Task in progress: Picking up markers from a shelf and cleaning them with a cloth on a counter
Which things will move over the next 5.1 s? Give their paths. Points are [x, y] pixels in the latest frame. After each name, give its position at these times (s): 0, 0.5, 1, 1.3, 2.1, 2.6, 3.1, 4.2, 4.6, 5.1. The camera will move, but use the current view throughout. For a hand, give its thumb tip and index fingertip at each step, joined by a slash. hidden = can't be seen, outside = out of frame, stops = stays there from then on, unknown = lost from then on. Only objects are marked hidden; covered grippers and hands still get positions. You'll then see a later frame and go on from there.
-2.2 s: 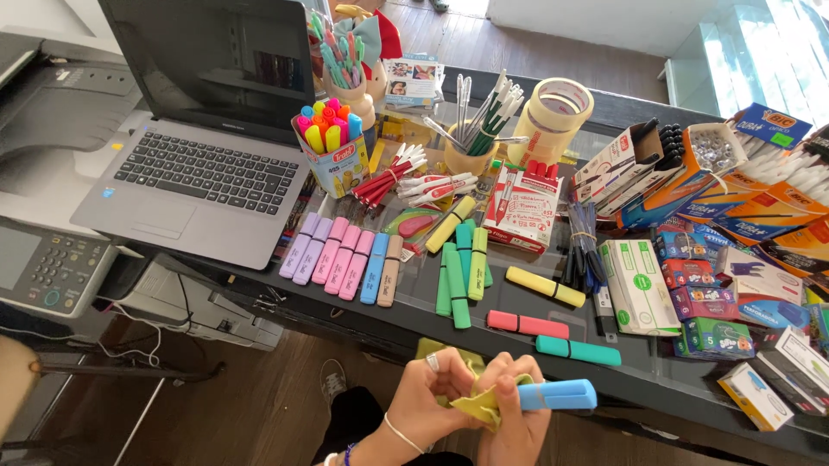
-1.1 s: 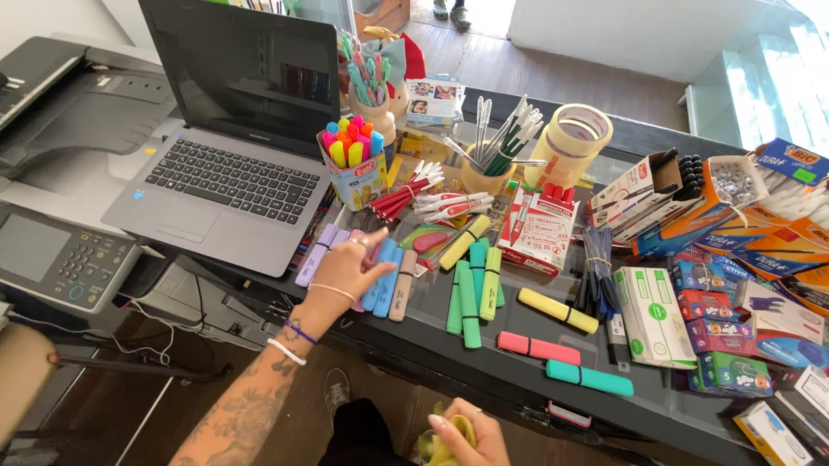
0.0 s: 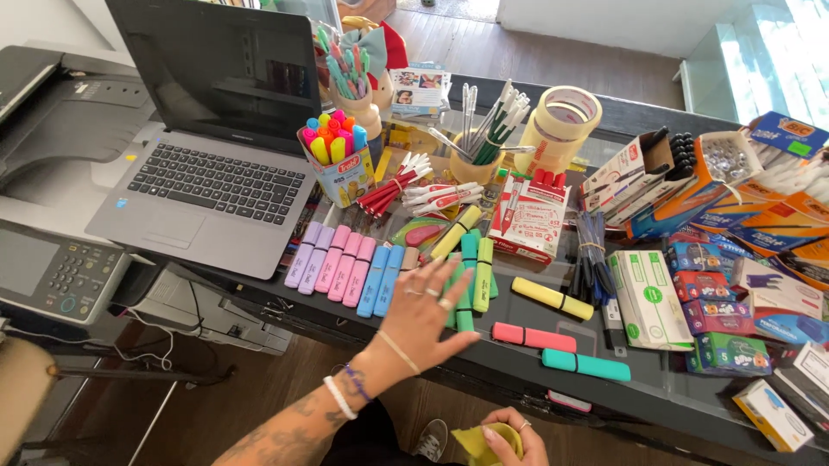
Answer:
yellow cleaning cloth: [484, 445] [516, 446] [559, 434] [561, 439] [518, 434] [511, 429] [519, 374] [443, 447] [443, 444] [505, 461]
green highlighter: [464, 295] [467, 286] [469, 303] [446, 289] [437, 304] [468, 289] [503, 381] [474, 387] [409, 340] [408, 349]
left hand: [476, 334]/[471, 272] [516, 350]/[510, 290] [503, 354]/[497, 294] [472, 334]/[457, 280] [433, 317]/[429, 302] [472, 309]/[459, 300] [502, 386]/[499, 371] [476, 399]/[488, 384] [405, 325]/[422, 335] [418, 356]/[412, 346]
right hand: [484, 427]/[483, 429] [521, 425]/[519, 426] [570, 413]/[569, 412] [567, 429]/[576, 419] [526, 419]/[520, 416] [524, 413]/[516, 407] [532, 352]/[524, 330] [454, 401]/[454, 374] [447, 416]/[434, 441] [505, 423]/[513, 453]

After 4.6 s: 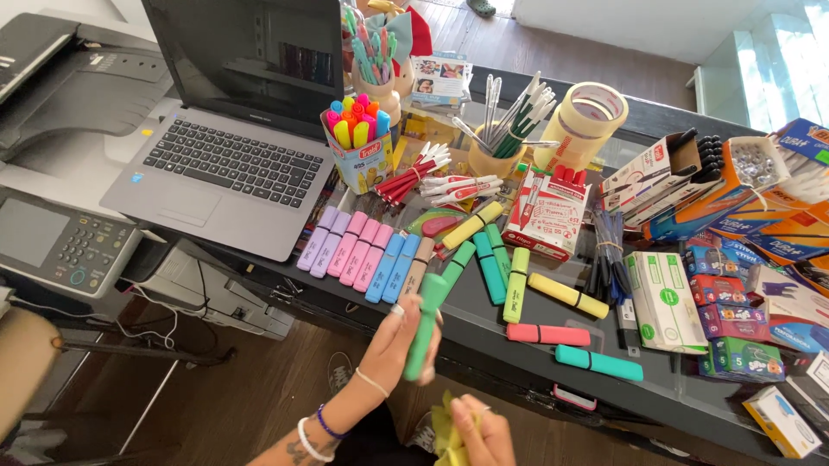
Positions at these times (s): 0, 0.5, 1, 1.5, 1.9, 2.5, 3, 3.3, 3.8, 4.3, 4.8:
yellow cleaning cloth: [449, 434] [508, 454] [506, 436] [504, 423] [508, 401] [526, 418] [454, 448] [440, 446] [520, 440] [538, 455] [587, 436]
green highlighter: [424, 329] [413, 340] [417, 341] [423, 342] [430, 344] stops
green highlighter: [453, 269] [453, 269] [453, 269] [453, 289] [516, 373] [557, 404] [510, 385] [498, 362] [468, 395] [415, 336] [418, 338]
left hand: [419, 315]/[434, 325] [422, 348]/[416, 337] [444, 318]/[427, 306] [448, 313]/[435, 328] [491, 397]/[485, 382] [519, 453]/[500, 395] [495, 367]/[528, 358] [492, 339]/[519, 336] [457, 399]/[459, 396] [399, 333]/[407, 338] [474, 373]/[477, 367]
right hand: [455, 407]/[440, 431] [510, 417]/[517, 446] [520, 447]/[504, 428] [529, 404]/[495, 391] [555, 356]/[522, 335] [537, 389]/[527, 394] [475, 410]/[465, 427] [482, 430]/[464, 448] [545, 419]/[533, 425] [565, 435]/[556, 446] [587, 406]/[596, 381]

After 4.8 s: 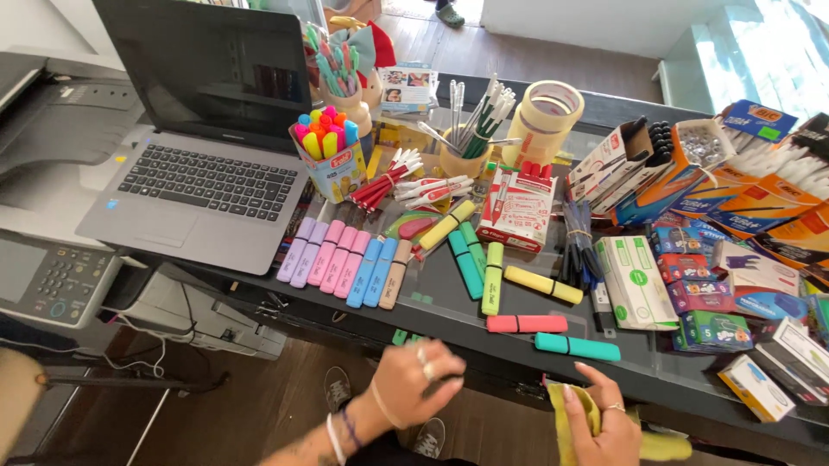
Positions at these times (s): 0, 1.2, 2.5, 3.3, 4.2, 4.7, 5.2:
yellow cleaning cloth: [573, 422] [507, 412] [511, 411] [471, 406] [495, 447] [517, 439] [536, 432]
green highlighter: [475, 250] [479, 349] [534, 383] [516, 379] [380, 361] [405, 343] hidden
left hand: [456, 368]/[459, 363] [493, 412]/[505, 360] [500, 405]/[485, 391] [484, 414]/[468, 365] [395, 344]/[381, 329] [416, 335]/[414, 327] [451, 304]/[424, 271]
right hand: [570, 392]/[578, 368] [526, 386]/[498, 371] [545, 359]/[536, 385] [480, 389]/[487, 379] [484, 422]/[500, 444] unknown

